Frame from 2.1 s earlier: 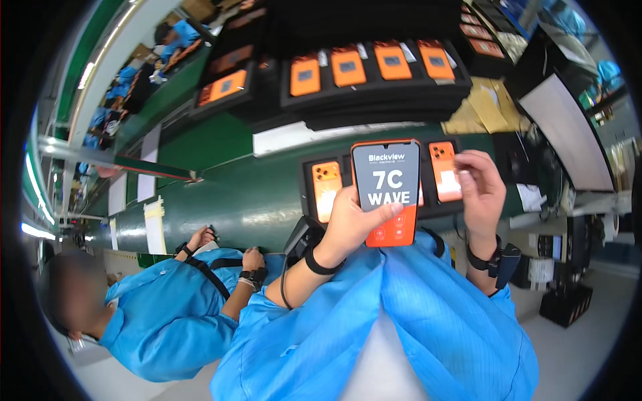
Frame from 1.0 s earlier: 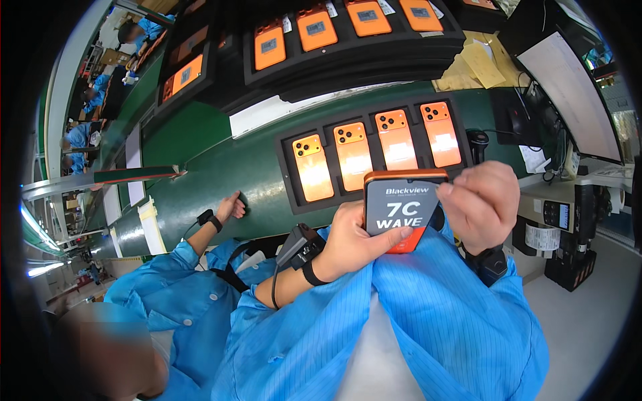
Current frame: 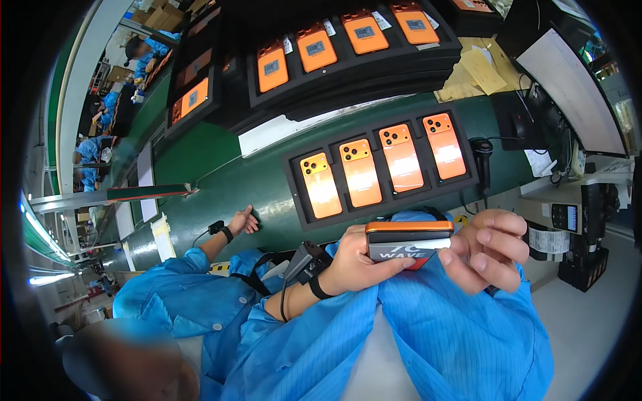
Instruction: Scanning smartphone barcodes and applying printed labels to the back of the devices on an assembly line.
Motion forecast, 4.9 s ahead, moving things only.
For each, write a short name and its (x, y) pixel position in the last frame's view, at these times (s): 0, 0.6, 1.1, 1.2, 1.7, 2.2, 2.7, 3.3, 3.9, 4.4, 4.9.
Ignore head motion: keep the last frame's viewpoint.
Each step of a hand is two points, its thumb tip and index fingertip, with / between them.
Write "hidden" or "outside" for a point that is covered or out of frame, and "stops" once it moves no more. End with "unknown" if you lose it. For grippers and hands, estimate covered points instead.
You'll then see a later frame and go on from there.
orange smartphone: (406, 244) (389, 221) (390, 224) (392, 225) (396, 213) (393, 214) (397, 216) (399, 213) (335, 186) (265, 196) (268, 203)
left hand: (410, 262)/(413, 234) (390, 234)/(394, 207) (388, 230)/(398, 204) (389, 229)/(400, 203) (409, 226)/(407, 200) (411, 224)/(405, 202) (408, 232)/(405, 211) (406, 229)/(405, 210) (346, 184)/(343, 171) (274, 205)/(271, 208) (244, 208)/(249, 224)
right hand: (443, 238)/(435, 260) (425, 224)/(380, 171) (419, 220)/(370, 180) (418, 218)/(369, 180) (448, 194)/(413, 134) (428, 185)/(430, 152) (428, 200)/(430, 193) (406, 196)/(414, 161) (448, 145)/(434, 138) (502, 181)/(496, 175) (541, 263)/(539, 262)

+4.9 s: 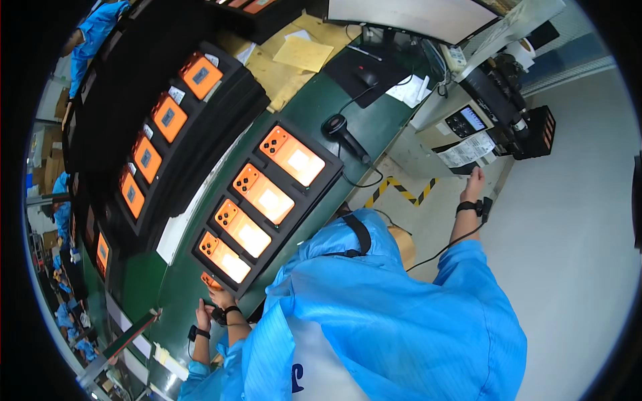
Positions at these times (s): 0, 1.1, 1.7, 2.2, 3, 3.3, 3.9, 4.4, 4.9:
orange smartphone: (212, 283) (192, 286) stops
white barcode label strip: (467, 151) (298, 197) (246, 253) (265, 250) (303, 219) (305, 186) (309, 188) (295, 197) (265, 185)
white barcode label: hidden hidden hidden hidden (334, 125) (327, 122) (321, 123) (288, 139) (295, 130)
left hand: (199, 298)/(212, 307) (312, 238)/(302, 214) (284, 233)/(281, 227) (291, 228)/(289, 235) (313, 196)/(306, 186) (320, 171)/(321, 151) (314, 181)/(319, 163) (305, 193)/(310, 168) (293, 178)/(284, 154)
right hand: (476, 168)/(475, 169) (342, 214)/(342, 207) (293, 211)/(293, 207) (296, 219)/(297, 216) (346, 117)/(343, 116) (342, 116)/(338, 111) (339, 116)/(334, 112) (298, 139)/(292, 133) (312, 137)/(308, 124)

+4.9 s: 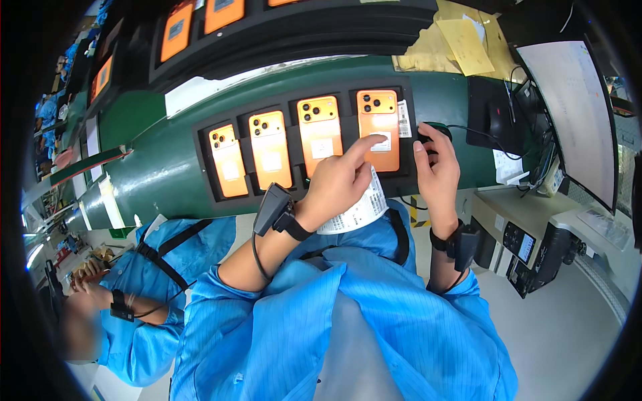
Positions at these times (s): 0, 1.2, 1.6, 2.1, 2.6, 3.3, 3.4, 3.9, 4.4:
orange smartphone: (321, 133) (321, 133) (321, 133) (318, 134) (305, 139) (312, 129) stops
white barcode label strip: (359, 209) (288, 206) (289, 187) (293, 181) (274, 198) (332, 135) (324, 136) (342, 184) (292, 199)
white barcode label: (403, 118) (403, 118) (403, 118) (403, 118) (403, 118) (401, 117) (398, 116) (393, 105) hidden
white barcode label: hidden hidden (343, 175) (386, 131) (326, 121) (339, 114) stops
left hand: (363, 166)/(377, 136) (290, 189)/(289, 180) (290, 167)/(286, 162) (324, 157)/(342, 147) (296, 167)/(311, 154) (378, 157)/(398, 148) (379, 157)/(393, 151) (357, 152)/(375, 128) (291, 181)/(291, 170)
right hand: (416, 146)/(422, 129) (294, 185)/(300, 179) (348, 150)/(345, 148) (402, 137)/(409, 115) (341, 124)/(354, 98) (410, 124)/(415, 124) (408, 122)/(413, 123) (401, 125)/(402, 117) (309, 169)/(310, 150)

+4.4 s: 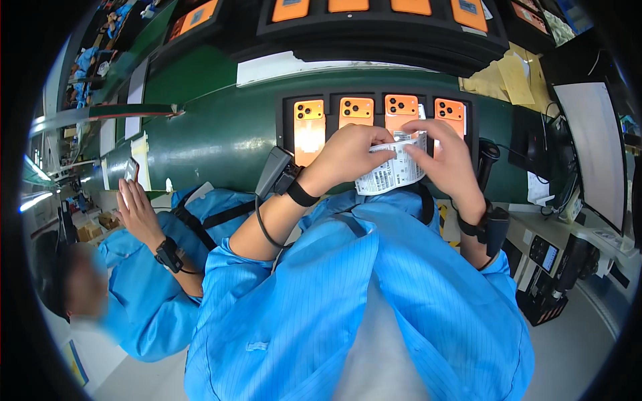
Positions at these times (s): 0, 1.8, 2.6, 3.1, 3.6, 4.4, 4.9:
orange smartphone: (356, 114) (357, 127) (342, 129) (342, 128) (341, 130) (345, 137) (345, 137)
white barcode label strip: (389, 171) hidden hidden hidden (341, 176) (371, 143) (356, 120)
white barcode label: hidden (390, 116) (363, 109) stops
left hand: (390, 155)/(389, 147) (359, 172)/(362, 172) (333, 175)/(333, 174) (334, 175)/(333, 175) (332, 176)/(332, 176) (326, 147)/(312, 125) (322, 134)/(293, 113)
right hand: (414, 146)/(416, 131) (420, 126)/(419, 124) (380, 129)/(381, 128) (405, 130)/(404, 122) (382, 163)/(379, 157) (385, 144)/(384, 143) (366, 130)/(365, 129)

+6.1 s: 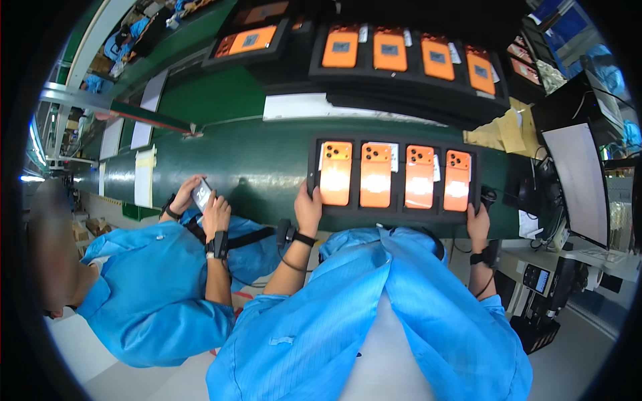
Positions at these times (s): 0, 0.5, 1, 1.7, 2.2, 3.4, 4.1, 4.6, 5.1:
orange smartphone: (204, 195) (204, 195) (204, 195) (246, 158) (390, 175) (385, 181) (427, 175) (476, 192) (476, 190)
orange smartphone: (457, 180) (510, 112) (487, 67) stops
orange smartphone: (419, 177) (464, 97) (446, 54) stops
orange smartphone: (376, 174) (404, 86) (397, 43) stops
orange smartphone: (336, 173) (346, 80) (350, 39) stops
black foam tray: (398, 177) (437, 93) (423, 50) stops
white barcode label strip: (322, 158) (326, 59) (329, 46) (333, 28) stops
white barcode label: (436, 167) (484, 92) (462, 49) stops
white barcode label: (394, 157) (430, 67) (416, 34) stops
black barcode scanner: (488, 196) (488, 196) (486, 198) (483, 199) (441, 208) (480, 204) stops
left hand: (317, 189)/(306, 180) (314, 88)/(305, 77) (251, 162)/(237, 150) (263, 164)/(230, 141) (379, 145)/(402, 135) (386, 161)/(403, 168) (431, 150)/(443, 161) (480, 153)/(494, 179) (483, 162)/(492, 178)
right hand: (471, 204)/(477, 202) (533, 144)/(532, 143) (473, 134)/(484, 117) (475, 207)/(483, 207) (436, 234)/(432, 222) (502, 274)/(500, 269) (515, 297)/(517, 292) stops

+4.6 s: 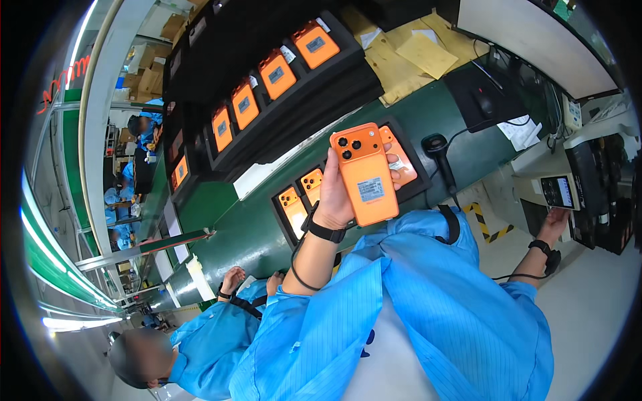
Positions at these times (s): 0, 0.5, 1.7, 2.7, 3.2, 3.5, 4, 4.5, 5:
orange smartphone: (365, 174) (377, 168) (366, 192) (247, 219) (184, 191) (152, 141) hidden hidden hidden
white barcode label: hidden hidden (557, 226) (268, 188) (190, 161) hidden hidden hidden hidden
left hand: (326, 145)/(384, 143) (348, 144)/(389, 140) (345, 173)/(372, 161) (247, 215)/(250, 200) (179, 194)/(182, 183) (149, 147)/(148, 142) (165, 134)/(166, 130) (166, 131)/(168, 127) (170, 128)/(173, 123)
right hand: (568, 212)/(565, 204) (563, 214)/(561, 210) (545, 222)/(543, 223) (290, 214)/(286, 203) (252, 180)/(251, 183) (343, 177)/(341, 180) (357, 183)/(356, 182) (368, 175)/(365, 174) (365, 177)/(361, 176)

